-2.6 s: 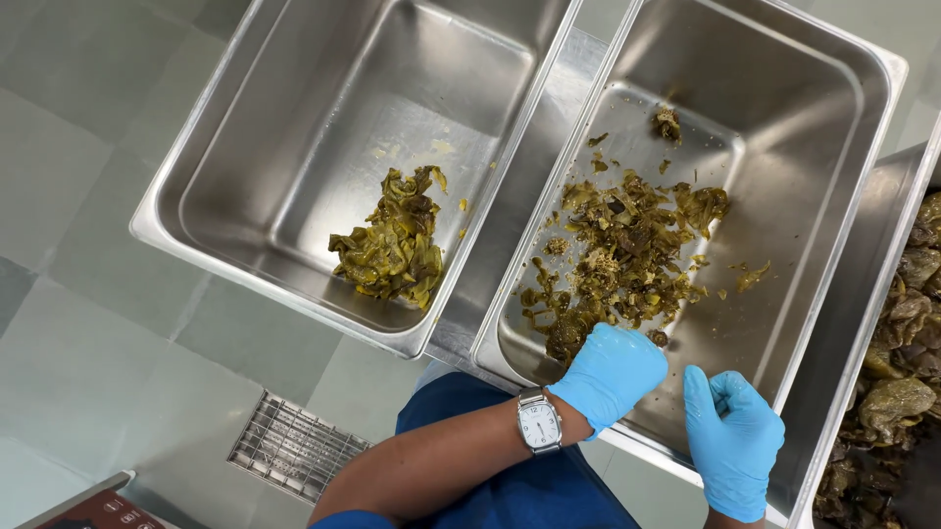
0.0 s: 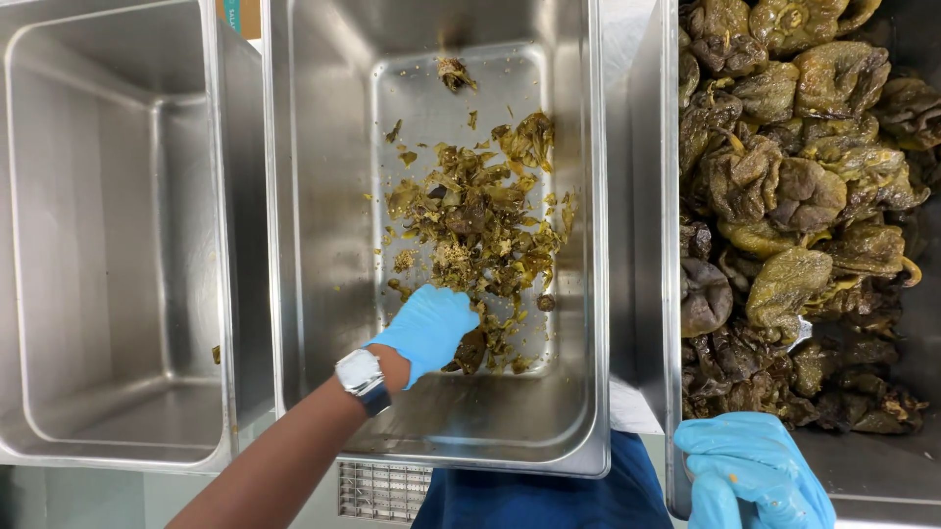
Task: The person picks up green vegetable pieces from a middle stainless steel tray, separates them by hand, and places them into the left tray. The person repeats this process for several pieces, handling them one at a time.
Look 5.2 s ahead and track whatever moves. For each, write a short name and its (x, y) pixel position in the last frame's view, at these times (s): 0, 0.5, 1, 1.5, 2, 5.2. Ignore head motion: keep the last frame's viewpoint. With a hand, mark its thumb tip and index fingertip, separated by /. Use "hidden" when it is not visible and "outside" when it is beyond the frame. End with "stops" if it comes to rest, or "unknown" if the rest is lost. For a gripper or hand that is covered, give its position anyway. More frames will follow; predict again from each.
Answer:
small brownish-green pepper scrap: (470, 347) (455, 346) (531, 371) (537, 400) (608, 293) (507, 103)
left hand: (449, 328)/(458, 326) (444, 385)/(460, 349) (511, 465)/(509, 416) (528, 525)/(491, 444) (475, 495)/(425, 400) unknown
right hand: (703, 455)/(709, 462) (687, 467)/(699, 469) (623, 431)/(538, 385) (547, 413)/(498, 382) (577, 354)/(568, 304) (504, 340)/(499, 323)

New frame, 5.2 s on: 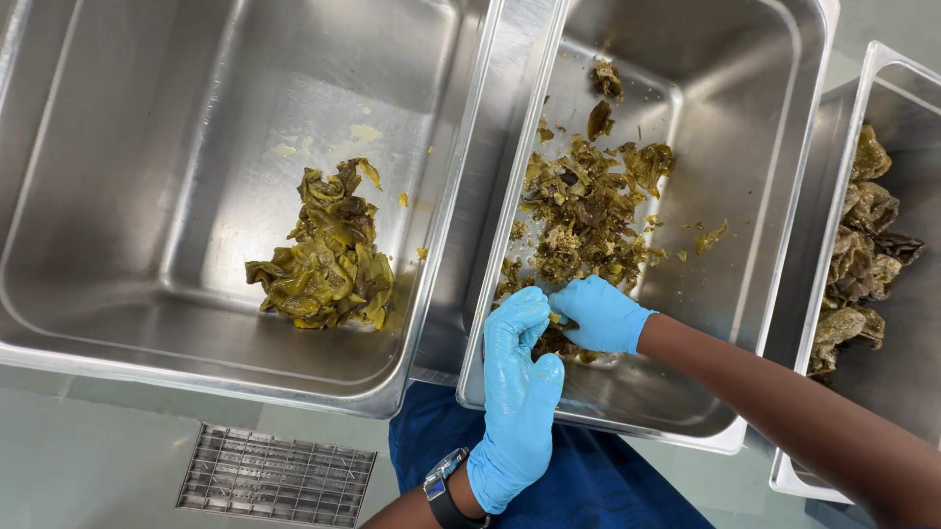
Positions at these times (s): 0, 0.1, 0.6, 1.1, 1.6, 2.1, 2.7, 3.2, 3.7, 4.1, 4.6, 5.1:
large flat roasted green pepper piece: (560, 335) (562, 334) (614, 313) (672, 283) (712, 290) (668, 318) (691, 371) (641, 350) (663, 353) (639, 359) stops
right hand: (569, 333)/(565, 316) (562, 331)/(557, 308) (628, 323)/(610, 299) (685, 288)/(673, 261) (722, 297)/(705, 255) (697, 418)/(679, 385) (760, 392)/(731, 352) (688, 409)/(661, 377) (709, 389)/(697, 363) (695, 365)/(670, 326) (684, 407)/(679, 389) (674, 358)/(655, 315)

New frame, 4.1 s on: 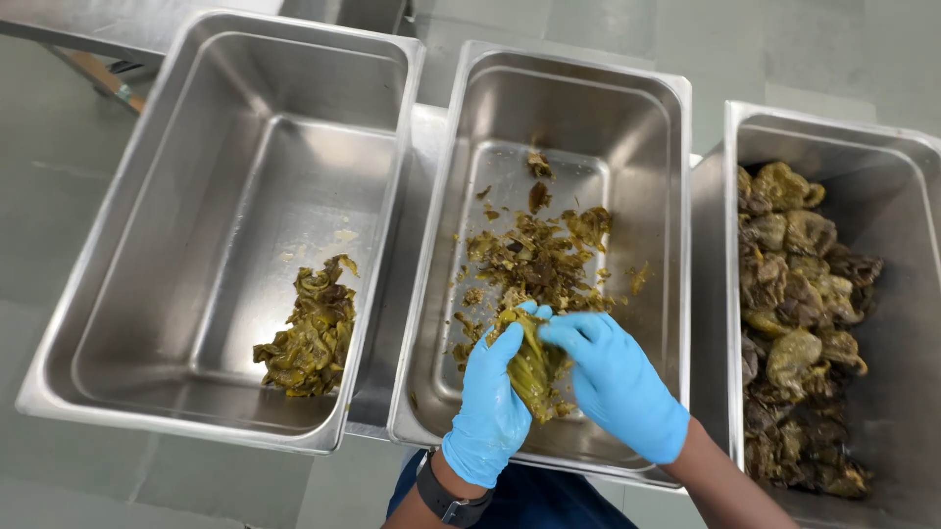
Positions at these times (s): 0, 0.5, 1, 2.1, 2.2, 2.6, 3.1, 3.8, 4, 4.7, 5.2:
large flat roasted green pepper piece: (529, 361) (521, 355) (525, 357) (533, 347) (539, 356) (537, 336) (517, 317) (517, 320) (517, 322) (511, 322) (527, 329)
left hand: (514, 324)/(533, 303) (495, 321)/(516, 295) (515, 313)/(527, 295) (486, 314)/(516, 282) (481, 314)/(513, 286) (500, 323)/(539, 304) (476, 316)/(518, 307) (449, 333)/(512, 293) (463, 341)/(527, 300) (449, 336)/(508, 321) (477, 343)/(520, 299)
right hand: (583, 363)/(544, 329) (579, 402)/(576, 388) (568, 361)/(526, 320) (558, 338)/(541, 329) (564, 338)/(546, 327) (574, 303)/(561, 280) (577, 395)/(540, 372) (584, 355)/(562, 319) (546, 345)/(520, 297) (628, 396)/(622, 383) (550, 352)/(539, 306)

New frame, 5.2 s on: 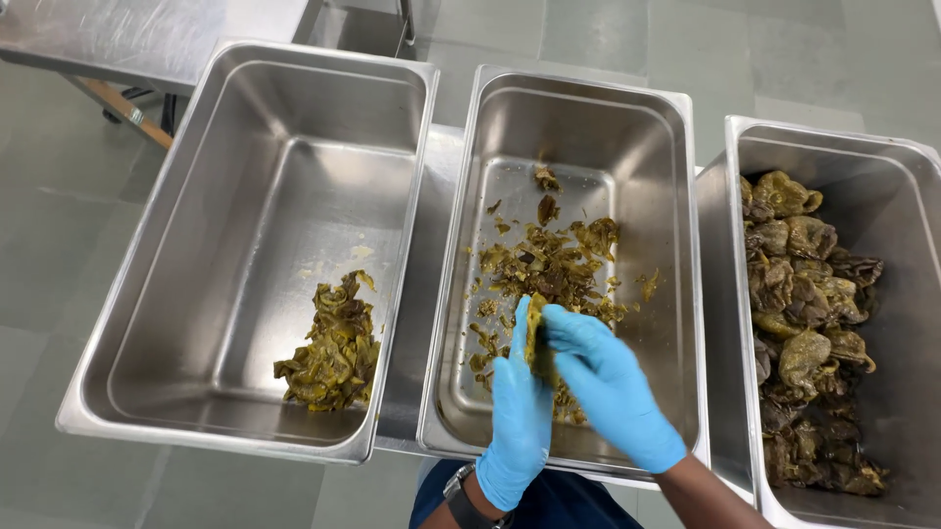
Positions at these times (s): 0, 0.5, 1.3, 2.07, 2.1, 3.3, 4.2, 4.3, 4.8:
large flat roasted green pepper piece: (538, 338) (531, 341) (552, 376) (539, 363) (539, 364) (563, 377) stops
left hand: (491, 354)/(530, 309) (509, 378)/(526, 352) (477, 362)/(542, 340) (470, 359)/(524, 335) (473, 358)/(527, 336) (541, 407)/(539, 363) (535, 407)/(532, 364) (535, 400)/(539, 361) (497, 359)/(559, 344)
right hand: (562, 359)/(549, 315) (610, 389)/(595, 375) (601, 352)/(560, 331) (632, 364)/(595, 336) (620, 372)/(581, 343) (597, 344)/(551, 328) (592, 358)/(560, 348) (594, 354)/(558, 331) (601, 365)/(565, 346)

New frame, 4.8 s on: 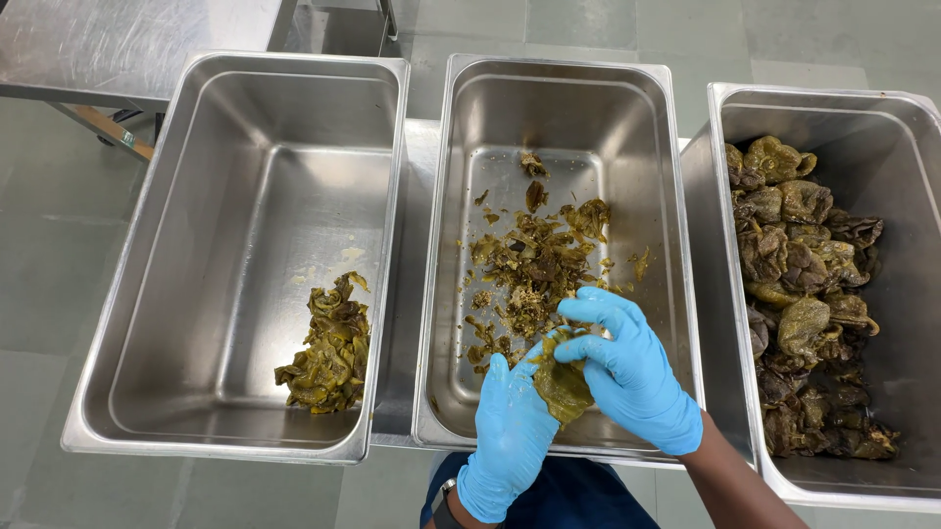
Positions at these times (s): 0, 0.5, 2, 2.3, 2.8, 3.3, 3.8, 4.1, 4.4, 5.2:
large flat roasted green pepper piece: (563, 375) (558, 369) (540, 355) (547, 364) (535, 357) (534, 358) (539, 356) (534, 354) (530, 357) (533, 367)
left hand: (494, 356)/(559, 338) (477, 352)/(552, 335) (441, 352)/(520, 324) (475, 348)/(532, 328) (457, 348)/(518, 324) (464, 357)/(518, 334) (475, 365)/(518, 339) (459, 354)/(518, 326) (432, 348)/(512, 323) (439, 345)/(518, 323)
right hand: (602, 357)/(563, 340) (597, 367)/(582, 324) (613, 381)/(602, 363) (600, 365)/(563, 337) (629, 417)/(633, 407) (592, 411)/(548, 372) (586, 426)/(545, 383) (610, 485)/(590, 476) (598, 382)/(587, 362) (611, 339)/(597, 329)

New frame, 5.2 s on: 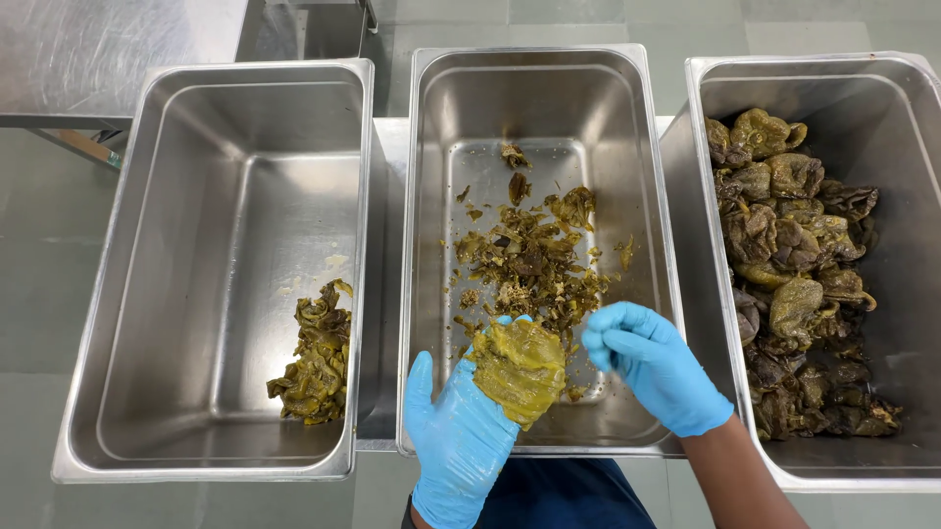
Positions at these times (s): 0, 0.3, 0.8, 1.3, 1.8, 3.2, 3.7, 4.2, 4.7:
large flat roasted green pepper piece: (519, 370) (529, 374) (534, 355) (583, 329) (520, 360) (534, 385) (531, 380) (535, 381) (531, 365)
left hand: (423, 353)/(502, 326) (419, 357)/(509, 331) (418, 355)/(509, 326) (472, 365)/(509, 336) (442, 379)/(525, 341) (465, 382)/(532, 347) (454, 384)/(530, 344) (460, 386)/(539, 347) (506, 403)/(535, 353)
right hand: (602, 335)/(587, 325) (584, 370)/(566, 340) (615, 353)/(569, 334) (583, 358)/(573, 333) (639, 404)/(641, 399) (592, 369)/(538, 336) (550, 403)/(542, 372) (527, 410)/(527, 394) (526, 426)/(523, 399)

